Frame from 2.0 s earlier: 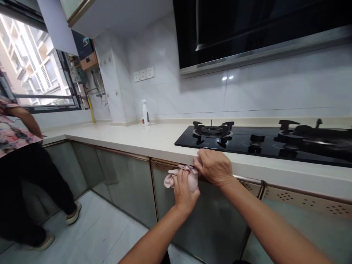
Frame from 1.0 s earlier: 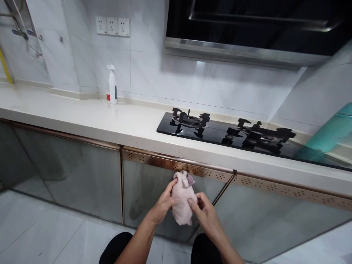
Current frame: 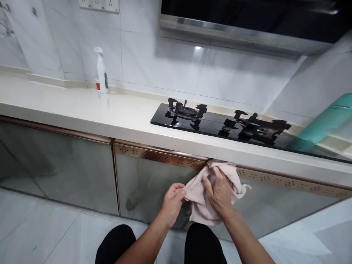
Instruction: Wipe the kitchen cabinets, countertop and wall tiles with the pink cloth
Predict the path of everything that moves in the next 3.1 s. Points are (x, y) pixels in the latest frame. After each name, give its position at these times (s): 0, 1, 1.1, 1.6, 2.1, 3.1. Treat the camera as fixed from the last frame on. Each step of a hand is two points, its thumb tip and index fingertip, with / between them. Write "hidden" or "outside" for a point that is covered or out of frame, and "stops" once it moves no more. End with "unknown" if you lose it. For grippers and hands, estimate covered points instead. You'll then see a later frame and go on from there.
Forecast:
pink cloth: (212, 191) (217, 189) (221, 190) (235, 212) (250, 200) (269, 187)
left hand: (185, 190)/(182, 187) (206, 203)/(199, 189) (208, 197)/(201, 182) (247, 202)/(237, 193) (281, 153)/(268, 148) (260, 161)/(270, 146)
right hand: (207, 178)/(212, 167) (224, 174)/(224, 162) (231, 177)/(235, 163) (249, 215)/(218, 196) unknown

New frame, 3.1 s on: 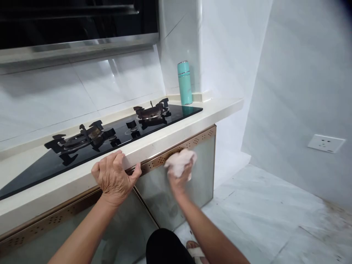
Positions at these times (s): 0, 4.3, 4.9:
pink cloth: (180, 162) (96, 212) (27, 249)
left hand: (137, 163)/(125, 152) (119, 207)/(101, 200) (52, 239)/outside
right hand: (162, 176)/(168, 167) (79, 189)/(83, 176) (89, 187)/(85, 179)

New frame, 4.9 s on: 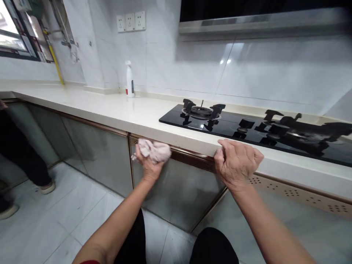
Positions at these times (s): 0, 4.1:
pink cloth: (153, 151) (202, 205)
left hand: (163, 157)/(145, 146) (188, 195)/(190, 198)
right hand: (218, 150)/(219, 142) (211, 206)/(209, 203)

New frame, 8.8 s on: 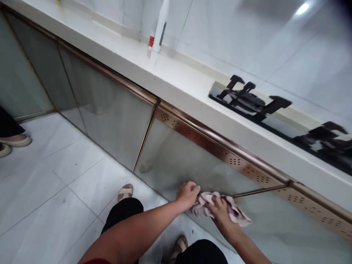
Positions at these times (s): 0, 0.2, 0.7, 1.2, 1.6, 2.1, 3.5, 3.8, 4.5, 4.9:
pink cloth: (219, 207) (209, 206) (186, 129) (212, 158) (164, 124) (215, 162) (325, 141) (279, 142) (193, 100) (254, 131)
left hand: (202, 188)/(199, 188) (207, 189)/(204, 187) (194, 139)/(175, 123) (239, 179)/(240, 160) (168, 137)/(174, 122) (226, 181)/(251, 171) (288, 96)/(305, 79) (210, 92)/(202, 92) (197, 62)/(194, 65) (251, 95)/(242, 97)
right hand: (215, 213)/(206, 206) (217, 207)/(213, 197) (273, 153)/(283, 134) (264, 146)/(270, 134) (260, 144)/(269, 135) (262, 143)/(268, 134) (337, 135)/(345, 109) (303, 136)/(303, 119) (182, 96)/(184, 77) (258, 137)/(271, 118)

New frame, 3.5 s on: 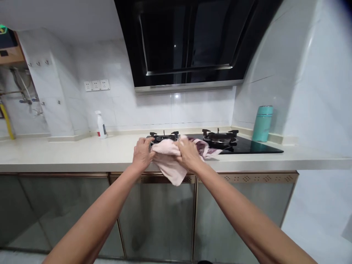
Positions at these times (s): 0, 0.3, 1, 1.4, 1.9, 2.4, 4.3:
pink cloth: (176, 157) (174, 163) (127, 166) (158, 166) (259, 158) (233, 150) (146, 162)
left hand: (153, 150)/(154, 143) (132, 159)/(131, 159) (114, 156)/(117, 155) (142, 156)/(144, 155) (174, 155)/(171, 154) (176, 154)/(171, 153) (156, 157)/(156, 148)
right hand: (176, 154)/(173, 144) (174, 157)/(176, 148) (119, 169)/(117, 159) (160, 167)/(161, 156) (261, 144)/(262, 149) (227, 146)/(228, 146) (147, 169)/(140, 159)

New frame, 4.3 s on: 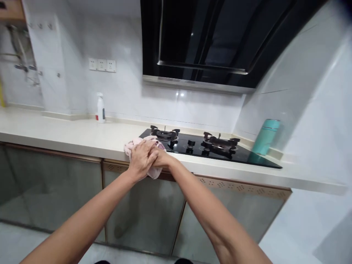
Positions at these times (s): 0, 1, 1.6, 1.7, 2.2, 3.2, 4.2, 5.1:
pink cloth: (144, 154) (134, 154) (98, 156) (112, 160) (170, 171) (127, 162) (126, 158) (225, 164)
left hand: (156, 152)/(156, 142) (142, 144)/(137, 140) (98, 146)/(92, 145) (119, 154)/(112, 152) (185, 177)/(182, 161) (137, 169)/(135, 153) (130, 161)/(125, 150) unknown
right hand: (143, 162)/(138, 150) (188, 159)/(186, 155) (187, 158)/(186, 155) (187, 158)/(186, 155) (191, 159)/(188, 158) (188, 155)/(186, 155) (189, 152)/(188, 158) (218, 148)/(213, 140)

